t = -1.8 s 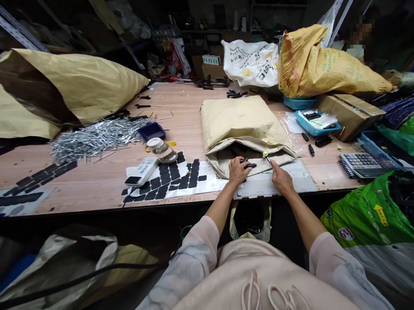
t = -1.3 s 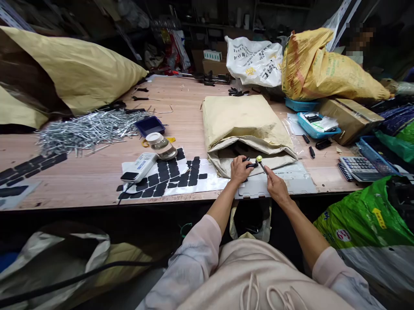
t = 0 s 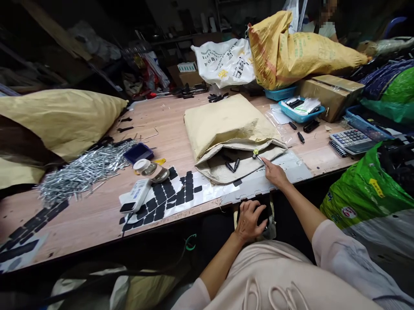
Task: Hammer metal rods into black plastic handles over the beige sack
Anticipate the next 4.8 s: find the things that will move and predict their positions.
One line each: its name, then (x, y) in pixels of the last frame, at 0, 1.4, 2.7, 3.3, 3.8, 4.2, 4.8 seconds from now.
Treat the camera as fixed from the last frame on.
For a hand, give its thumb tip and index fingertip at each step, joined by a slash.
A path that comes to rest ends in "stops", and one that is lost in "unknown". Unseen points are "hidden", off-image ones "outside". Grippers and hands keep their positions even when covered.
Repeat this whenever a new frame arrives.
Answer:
small hammer with yellow-green head: (259, 158) (258, 165) (261, 156) (261, 156) (262, 160) (257, 166) (261, 157)
black plastic handle: (230, 167) (250, 169) (265, 208) hidden hidden hidden hidden
black plastic handle: (237, 164) (237, 164) (237, 164) (241, 163) (250, 168) stops
left hand: (266, 218)/(267, 206) (251, 171)/(250, 169) (266, 210)/(264, 203) (241, 167)/(239, 165) (250, 171)/(248, 169) stops
right hand: (267, 167)/(262, 158) (267, 178)/(261, 166) (269, 166)/(266, 156) (269, 166)/(265, 156) (270, 170)/(264, 160) (267, 176)/(260, 166) (268, 165)/(264, 157)

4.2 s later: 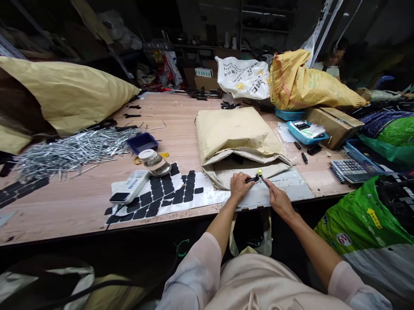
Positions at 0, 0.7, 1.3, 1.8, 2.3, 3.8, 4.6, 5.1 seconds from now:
small hammer with yellow-green head: (263, 178) (266, 170) (265, 170) (264, 169) (264, 168) (251, 179) (265, 168) (265, 168)
black plastic handle: hidden hidden hidden hidden hidden (245, 178) (257, 198) hidden
left hand: (254, 182)/(252, 180) (253, 182)/(252, 180) (264, 218)/(264, 206) (231, 166)/(233, 165) (238, 167)/(236, 167) (247, 180)/(247, 177) (254, 200)/(255, 195) (244, 166)/(243, 167)
right hand: (271, 189)/(266, 178) (273, 179)/(270, 171) (272, 181)/(268, 171) (271, 181)/(268, 170) (271, 181)/(267, 170) (260, 190)/(254, 179) (271, 177)/(269, 168) (271, 178)/(267, 169)

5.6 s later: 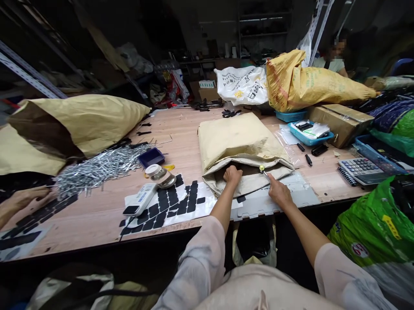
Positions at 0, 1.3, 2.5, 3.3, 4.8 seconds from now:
black plastic handle: hidden (252, 183) (261, 215) hidden hidden
left hand: (241, 172)/(239, 172) (253, 185)/(253, 182) (263, 217)/(263, 210) (251, 177)/(251, 174) (253, 185)/(252, 182)
right hand: (273, 185)/(269, 174) (268, 191)/(262, 180) (275, 181)/(271, 172) (275, 181)/(271, 170) (272, 185)/(269, 175)

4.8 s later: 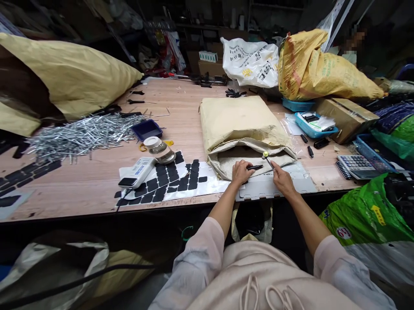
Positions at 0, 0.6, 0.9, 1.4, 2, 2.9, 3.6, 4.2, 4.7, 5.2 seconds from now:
small hammer with yellow-green head: (268, 161) (271, 160) (270, 161) (270, 160) (271, 159) (258, 167) (269, 159) (269, 159) (268, 158) (272, 159)
black plastic handle: (254, 167) (263, 199) hidden hidden hidden hidden hidden hidden hidden hidden
left hand: (254, 171)/(253, 168) (264, 203)/(264, 197) (246, 166)/(247, 160) (236, 154)/(236, 156) (252, 170)/(252, 166) (254, 169)/(254, 166) (257, 176)/(256, 173) (250, 159)/(250, 161) (245, 152)/(243, 154) (256, 169)/(255, 166)
right hand: (274, 171)/(271, 162) (276, 170)/(274, 161) (276, 170)/(273, 162) (275, 170)/(273, 161) (276, 170)/(274, 161) (266, 178)/(261, 167) (275, 168)/(273, 159) (274, 168)/(272, 159) (274, 168)/(271, 158) (277, 169)/(275, 159)

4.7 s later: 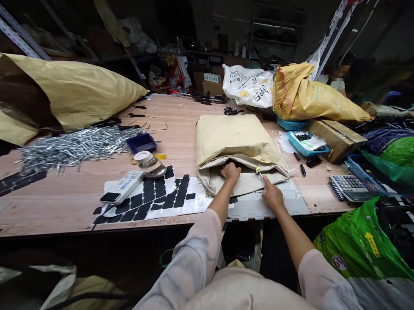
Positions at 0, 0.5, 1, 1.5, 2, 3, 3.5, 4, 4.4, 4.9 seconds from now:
small hammer with yellow-green head: (261, 175) (265, 177) (257, 184) (260, 180) (265, 176) (262, 176) (263, 177) (256, 181) (253, 184) (263, 177)
black plastic handle: hidden (247, 184) (247, 184) (247, 185) (248, 211) hidden hidden hidden hidden hidden
left hand: (238, 168)/(236, 170) (248, 187)/(247, 183) (247, 187)/(247, 183) (247, 187)/(247, 184) (248, 213)/(248, 210) (246, 167)/(243, 168) (244, 185)/(244, 182) stops
right hand: (266, 186)/(264, 175) (269, 188)/(267, 176) (265, 197)/(261, 185) (266, 191)/(263, 180) (270, 187)/(269, 176) (268, 188)/(266, 177) (269, 187)/(267, 177) (261, 193)/(259, 182) (257, 196)/(254, 185) (268, 187)/(266, 178)

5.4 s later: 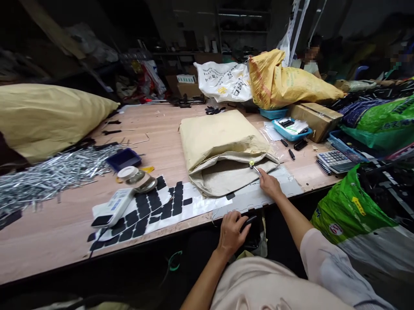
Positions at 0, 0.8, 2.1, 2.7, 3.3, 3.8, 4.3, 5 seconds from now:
small hammer with yellow-green head: (256, 169) (257, 166) (247, 175) (255, 167) (254, 166) (253, 167) (253, 167) (251, 173)
black plastic handle: hidden hidden (239, 177) (241, 177) (257, 221) hidden hidden hidden
left hand: (249, 224)/(249, 220) (235, 160)/(232, 161) (242, 178)/(241, 176) (242, 179)/(240, 178) (258, 226)/(257, 221) (219, 166)/(218, 169) (222, 167)/(219, 167) (241, 181)/(239, 179)
right hand: (261, 177)/(259, 169) (261, 176)/(261, 166) (254, 184)/(250, 175) (260, 174)/(258, 167) (260, 174)/(258, 167) (259, 175)/(257, 167) (259, 175)/(257, 167) (258, 182)/(254, 172)

